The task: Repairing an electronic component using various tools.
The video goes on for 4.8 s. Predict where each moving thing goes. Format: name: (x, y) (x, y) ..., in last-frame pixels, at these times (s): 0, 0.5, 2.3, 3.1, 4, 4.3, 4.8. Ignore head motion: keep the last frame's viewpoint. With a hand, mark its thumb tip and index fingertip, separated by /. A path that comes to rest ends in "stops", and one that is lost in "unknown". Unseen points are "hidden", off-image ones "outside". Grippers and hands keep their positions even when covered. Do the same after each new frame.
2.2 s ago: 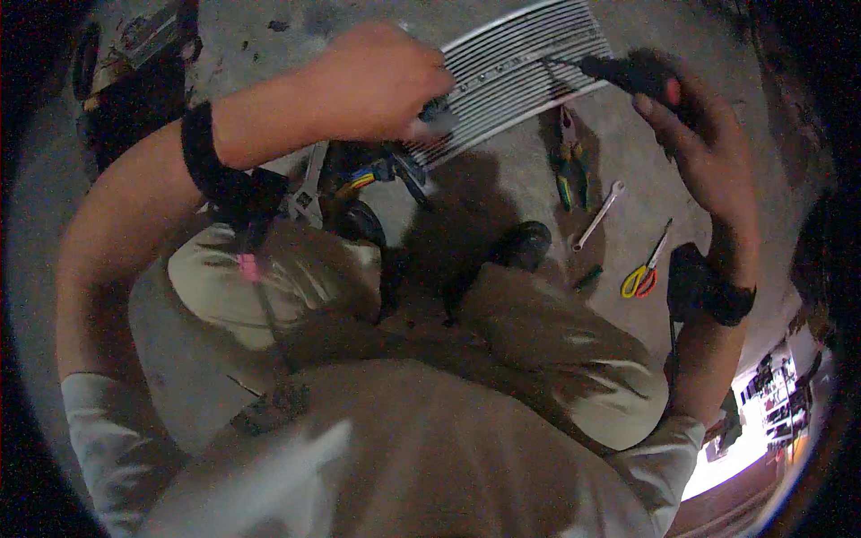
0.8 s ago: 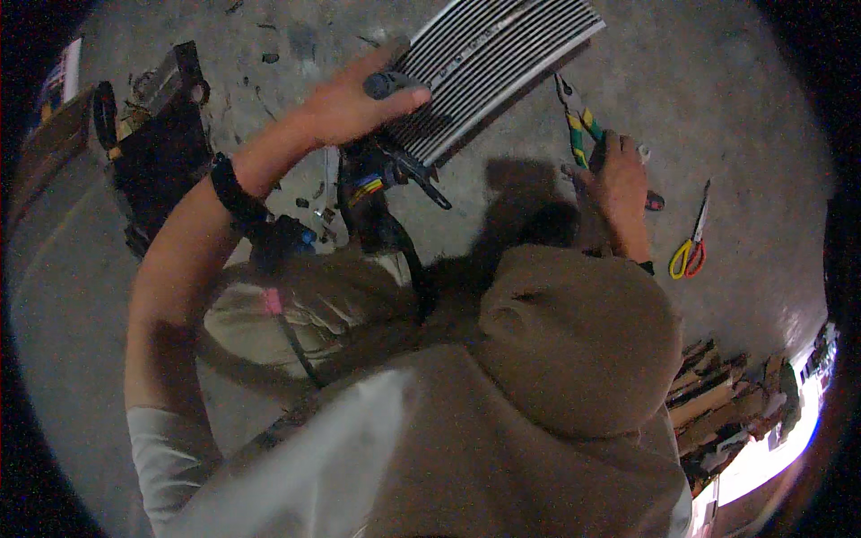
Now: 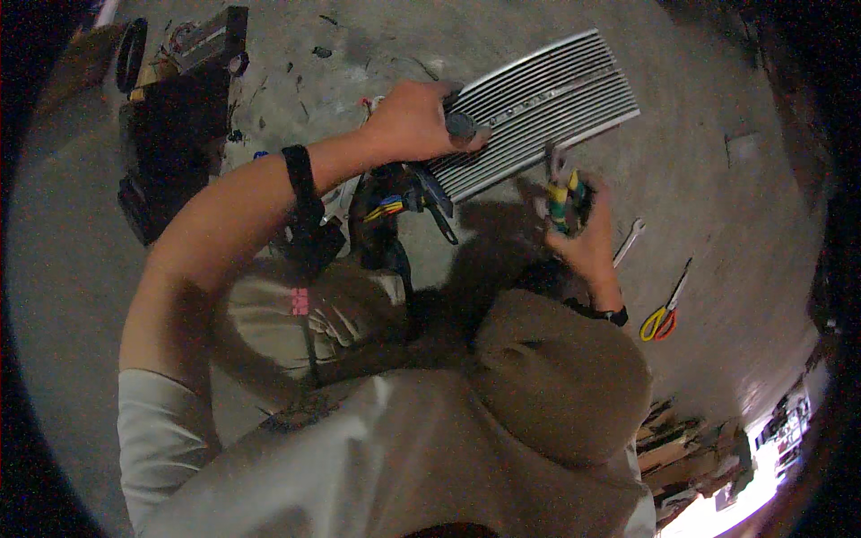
black and red screwdriver: (616, 264) (616, 264) (616, 264) (626, 249) (630, 177) (579, 145) (562, 143)
green and yellow pliers: (564, 194) (473, 175) (619, 216) (581, 102) stops
green and black screwdriver: (460, 128) (473, 131) (451, 113) (440, 120) (437, 126) (441, 128) (447, 132)
left hand: (486, 139)/(455, 98) (484, 143)/(458, 108) (475, 125)/(447, 97) (464, 101)/(447, 87) (460, 103)/(455, 74) stops
right hand: (553, 219)/(580, 176) (574, 170)/(546, 148) (615, 248)/(641, 218) (637, 250)/(653, 224) (651, 227)/(664, 180) (604, 194)/(603, 131) (583, 189)/(580, 128)

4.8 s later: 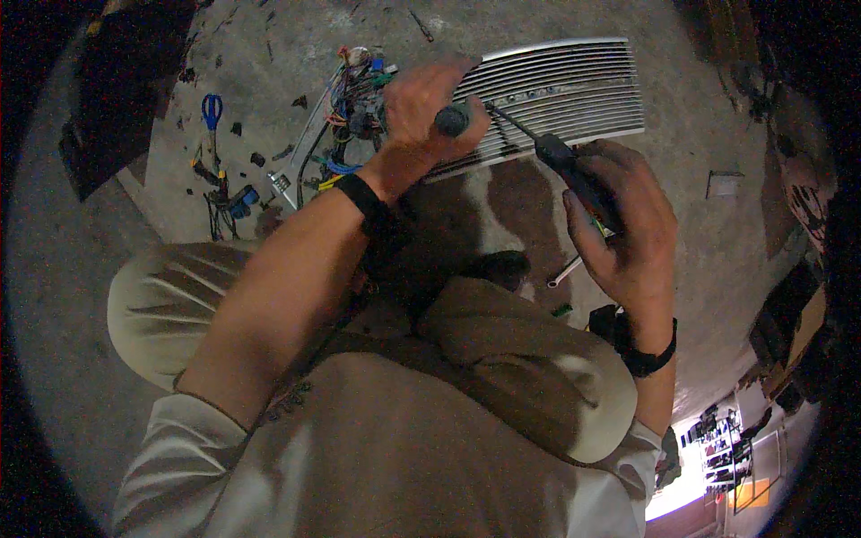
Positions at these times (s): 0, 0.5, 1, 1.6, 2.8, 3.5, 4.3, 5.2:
black and red screwdriver: (560, 159) (534, 147) (510, 180) (505, 167) (495, 171) (515, 171) (519, 133) (538, 140)
green and black screwdriver: (452, 121) (459, 143) (466, 149) (472, 148) (475, 145) (474, 143) (478, 135) (478, 136)
left hand: (476, 99)/(475, 68) (482, 115)/(480, 65) (485, 116)/(484, 74) (494, 129)/(486, 75) (490, 118)/(489, 68) (492, 113)/(487, 65) (500, 106)/(490, 64) (495, 111)/(496, 63)
right hand: (574, 207)/(586, 159) (557, 213)/(537, 168) (511, 233)/(511, 186) (489, 193)/(524, 166) (487, 221)/(513, 191) (509, 211)/(532, 180) (520, 162)/(532, 145) (536, 158)/(558, 135)

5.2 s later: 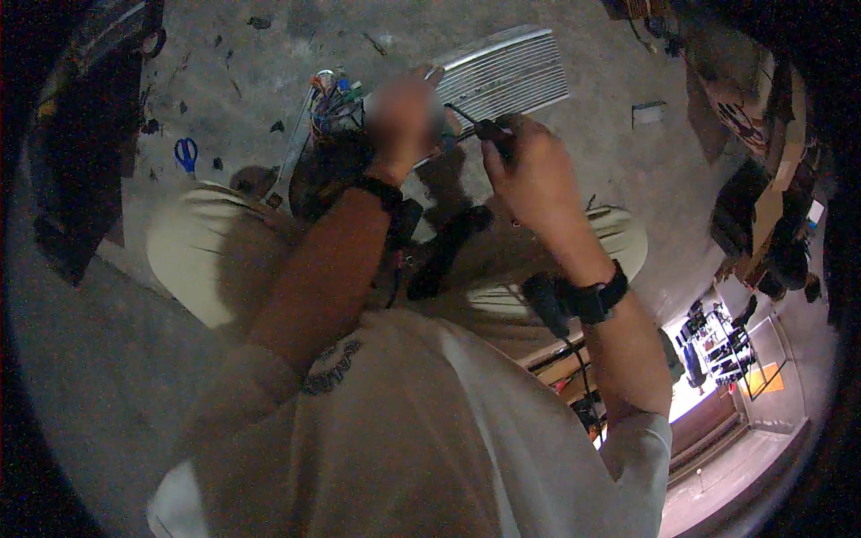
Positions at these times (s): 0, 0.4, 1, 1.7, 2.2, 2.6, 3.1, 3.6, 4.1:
right hand: (490, 144)/(501, 123) (492, 173)/(486, 149) (512, 167)/(507, 144) (507, 188)/(484, 151) (505, 159)/(506, 125) (496, 161)/(492, 133) (495, 164)/(486, 136) (511, 141)/(512, 111) (510, 145)/(499, 120)

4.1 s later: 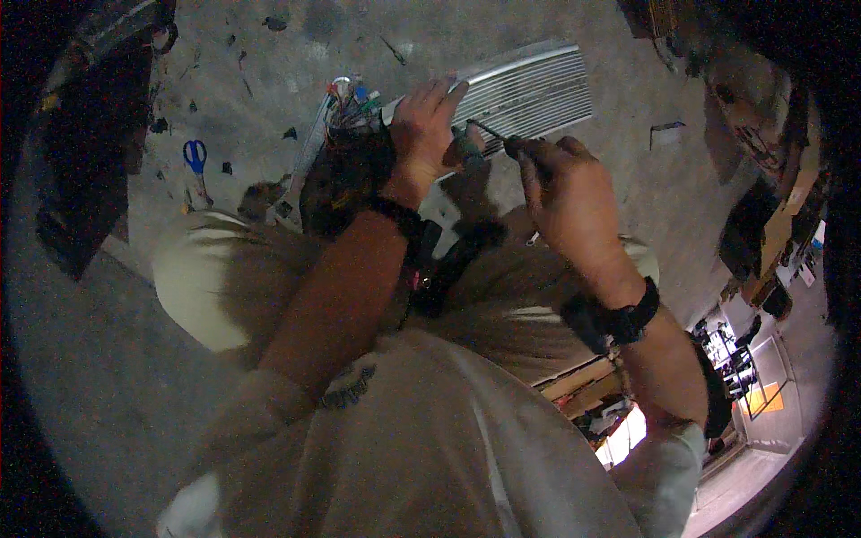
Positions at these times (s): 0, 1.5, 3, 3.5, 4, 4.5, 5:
black and red screwdriver: (517, 148) (517, 146) (537, 150) (507, 158) (497, 166) (507, 163) (504, 163)
green and black screwdriver: (467, 149) (466, 147) (455, 151) (450, 147) (443, 147) (437, 152) (445, 147)
right hand: (532, 172)/(522, 144) (528, 162)/(528, 132) (552, 176)/(554, 137) (503, 189)/(515, 168) (497, 193)/(514, 176) (508, 195)/(526, 166) (501, 184)/(522, 174)

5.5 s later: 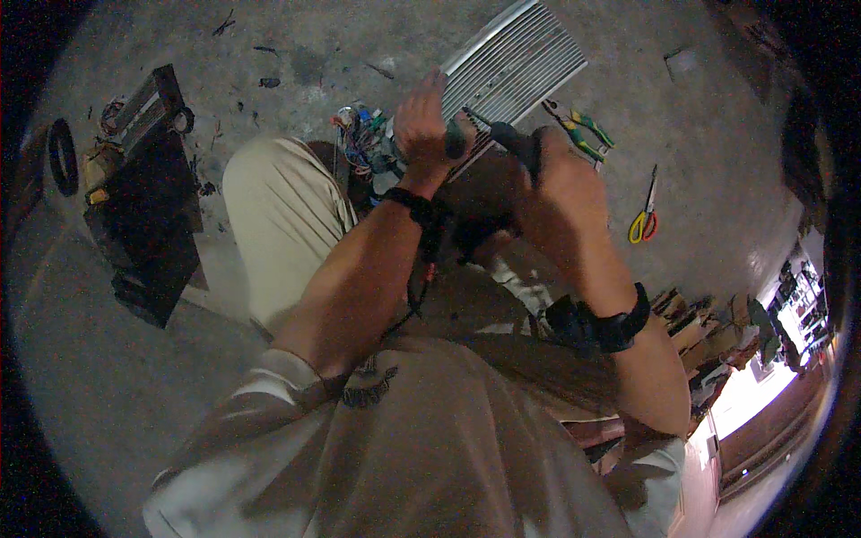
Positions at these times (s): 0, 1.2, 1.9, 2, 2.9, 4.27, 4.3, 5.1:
black and red screwdriver: (506, 136) (493, 153) (493, 145) (498, 143) (497, 137) (545, 120) (543, 119) (533, 112)
right hand: (520, 173)/(533, 150) (502, 201)/(507, 185) (496, 187)/(498, 162) (496, 163)/(511, 149) (504, 156)/(506, 148) (565, 135)/(561, 110) (565, 135)/(561, 109) (546, 129)/(550, 117)

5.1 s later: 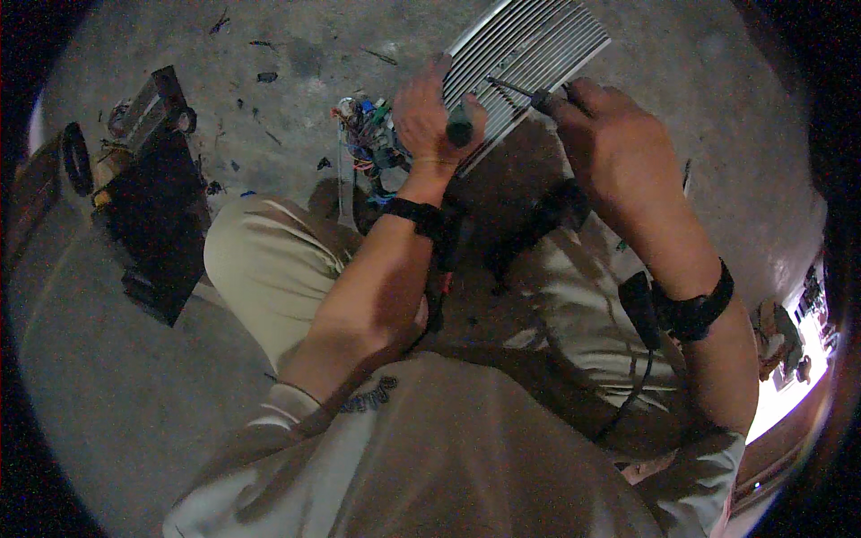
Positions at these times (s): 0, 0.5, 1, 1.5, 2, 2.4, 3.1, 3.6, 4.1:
green and black screwdriver: (459, 128) (464, 128) (477, 133) (489, 140) (478, 131) (478, 128) (483, 132) (487, 128) (487, 125)
left hand: (469, 98)/(447, 60) (471, 99)/(446, 61) (482, 100)/(451, 54) (487, 108)/(463, 72) (477, 109)/(456, 63) (477, 99)/(453, 54) (482, 101)/(453, 55) (480, 103)/(461, 61) (482, 94)/(460, 55)
right hand: (561, 123)/(567, 109) (567, 132)/(566, 113) (569, 141)/(560, 114) (577, 138)/(560, 113) (553, 117)/(559, 96) (571, 146)/(555, 115) (584, 140)/(556, 100) (578, 132)/(545, 86) (561, 100)/(561, 83)

